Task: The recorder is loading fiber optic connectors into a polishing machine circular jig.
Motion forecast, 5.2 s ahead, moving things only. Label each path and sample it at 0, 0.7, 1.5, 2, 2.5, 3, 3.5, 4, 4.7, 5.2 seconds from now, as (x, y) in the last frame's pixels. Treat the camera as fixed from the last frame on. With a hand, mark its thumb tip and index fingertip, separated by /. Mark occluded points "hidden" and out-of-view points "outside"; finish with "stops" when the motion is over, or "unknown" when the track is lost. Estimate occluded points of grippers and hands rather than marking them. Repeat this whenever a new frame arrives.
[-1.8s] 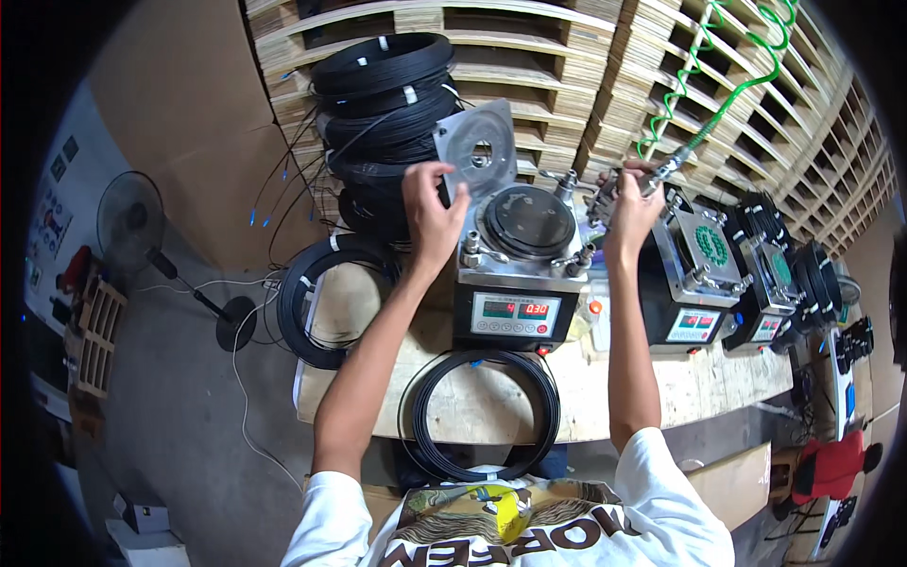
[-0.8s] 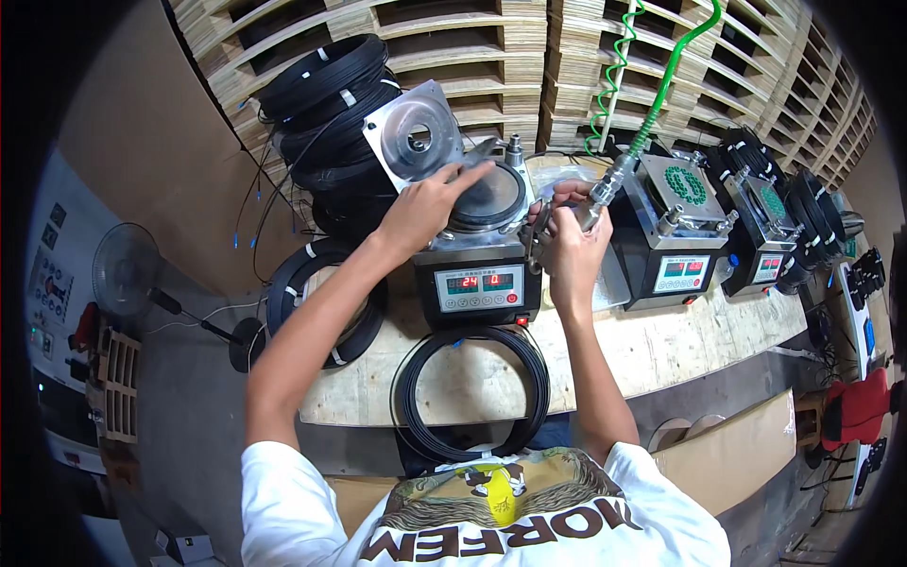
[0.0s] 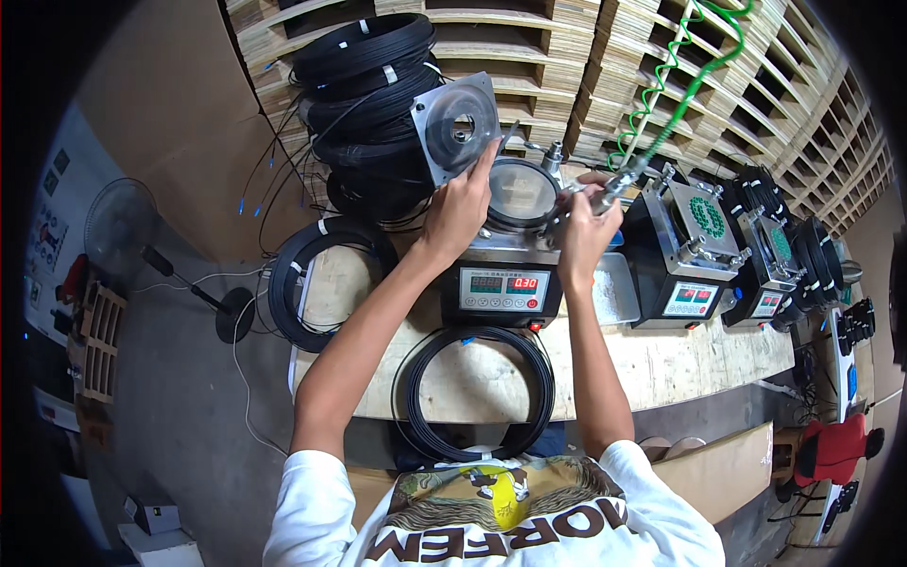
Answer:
square metal polishing jig with blue connector ring: (459, 128) (459, 128) (459, 128) (436, 127) (438, 129) (448, 119) (451, 124) (461, 128) stops
metal spray gun on green hose: (598, 201) (683, 210) (668, 162) (691, 123) (684, 139) stops
dark round polishing film: (505, 142) (517, 192) stops
small bottle with orange cap: (578, 293) (578, 293) (578, 293) (578, 293) (578, 293) (578, 293) (596, 268) (570, 190) (517, 187) (550, 160)
left hand: (491, 180)/(495, 139) (499, 215)/(527, 200) (482, 173)/(481, 169) (430, 176)/(424, 186) (433, 178)/(424, 187) (443, 169)/(434, 181) (447, 172)/(438, 180) (455, 170)/(444, 178) stops
right hand: (583, 190)/(585, 181) (665, 198)/(669, 185) (646, 156)/(643, 158) (680, 120)/(692, 123) (677, 138)/(683, 138) (606, 262)/(607, 236) (585, 281)/(602, 261) (594, 201)/(581, 171) (552, 187)/(532, 162) (575, 165)/(562, 141)

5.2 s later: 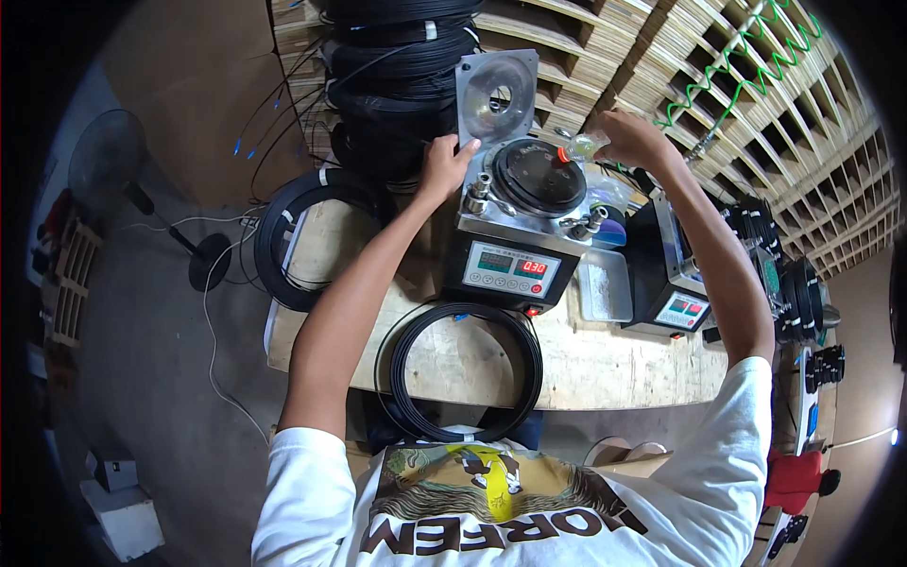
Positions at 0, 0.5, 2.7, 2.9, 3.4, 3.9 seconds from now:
square metal polishing jig with blue connector ring: (497, 99) (496, 96) (550, 104) (558, 124) (536, 151) (531, 159)
small bottle with orange cap: (582, 147) (558, 169) (576, 279) stops
left hand: (484, 139)/(469, 145) (481, 140)/(464, 147) (506, 147)/(515, 111) (509, 130)/(500, 103) (495, 135)/(495, 123) (492, 148)/(485, 139)
right hand: (602, 158)/(592, 131) (579, 184)/(576, 154) (598, 85)/(598, 90) (604, 128)/(611, 110) (578, 166)/(583, 148) (572, 175)/(578, 159)

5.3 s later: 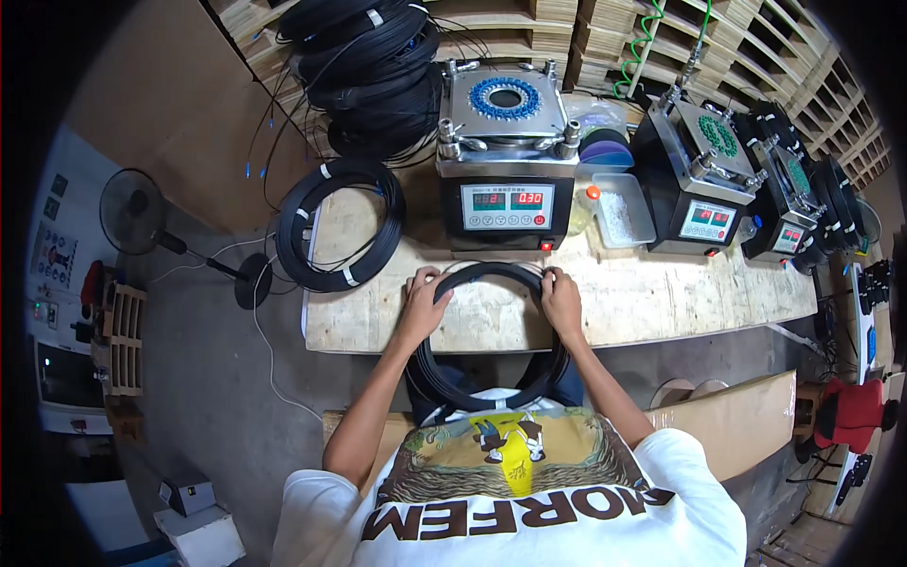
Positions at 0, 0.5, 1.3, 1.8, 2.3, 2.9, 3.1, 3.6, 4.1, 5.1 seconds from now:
black fiber cable coil with blue connectors: (489, 336) (489, 346) (486, 353) (487, 355) (492, 348) (515, 342) (515, 341) (531, 327) (550, 329) (519, 324)
left hand: (455, 295)/(449, 276) (457, 264)/(452, 258) (434, 268)/(440, 261) (440, 205)/(440, 201) (514, 217)/(534, 214) (532, 245)/(537, 256) (535, 245)/(544, 244) (516, 247)/(519, 234) (501, 249)/(506, 234) (520, 246)/(526, 237)
right hand: (551, 270)/(552, 270) (534, 269)/(532, 264) (537, 268)/(533, 257) (545, 228)/(551, 216) (513, 243)/(512, 238) (539, 242)/(524, 212) (533, 239)/(523, 226) (553, 242)/(534, 191) (616, 219)/(610, 210) (616, 201)/(614, 191)

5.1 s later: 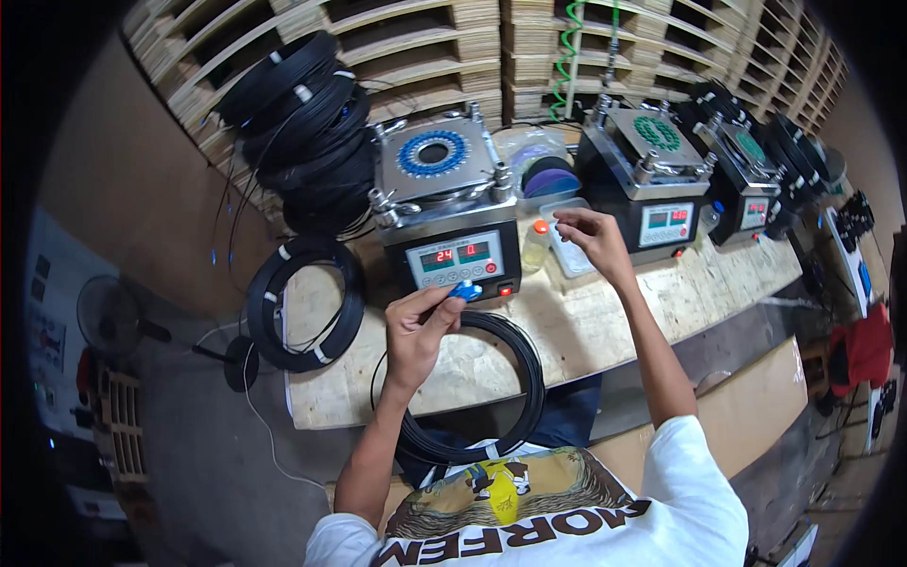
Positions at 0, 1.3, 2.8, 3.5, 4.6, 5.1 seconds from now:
black fiber cable coil with blue connectors: (465, 384) (454, 388) (485, 382) (475, 380) (451, 381) (451, 382)
left hand: (465, 301)/(472, 290) (478, 294)/(485, 281) (457, 306)/(461, 302) (461, 308)/(466, 302) (485, 294)/(486, 279) (479, 278)/(480, 268)
right hand: (564, 229)/(561, 219) (502, 289)/(501, 267) (577, 246)/(575, 243) (576, 245)/(577, 241) (513, 282)/(505, 268) (499, 284)/(489, 249)

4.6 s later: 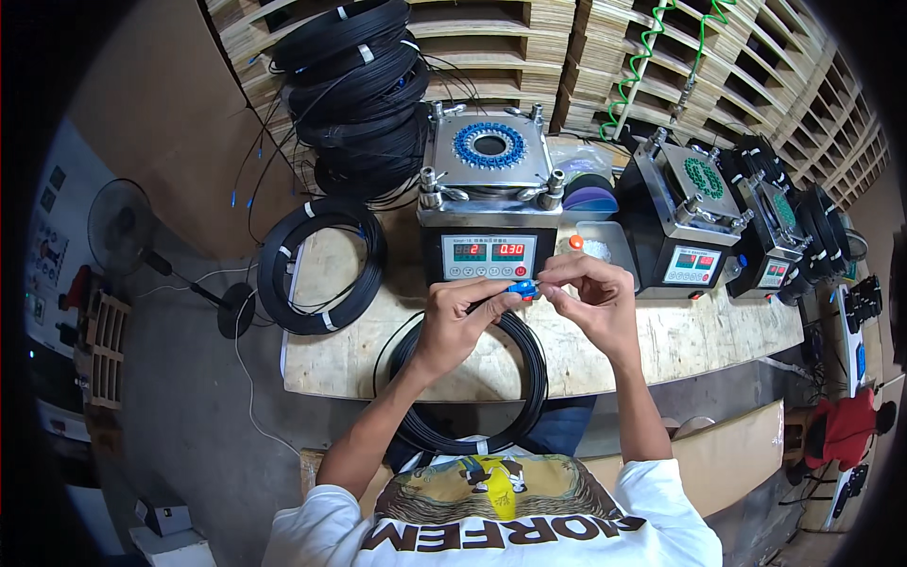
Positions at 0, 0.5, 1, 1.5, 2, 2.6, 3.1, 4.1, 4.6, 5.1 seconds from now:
left hand: (519, 298)/(522, 283) (517, 281)/(518, 271) (463, 238)/(479, 243) (421, 287)/(423, 276) (454, 301)/(454, 284) (439, 291)/(439, 287) (433, 298)/(428, 298) (433, 333)/(428, 321) (441, 339)/(439, 330) (439, 337)/(432, 335)
right hand: (550, 293)/(545, 277) (536, 291)/(533, 255) (493, 304)/(485, 274) (519, 305)/(510, 294) (488, 318)/(476, 296) (485, 319)/(487, 311) (530, 316)/(513, 295) (501, 325)/(506, 319) (493, 333)/(505, 309) (488, 327)/(494, 311)

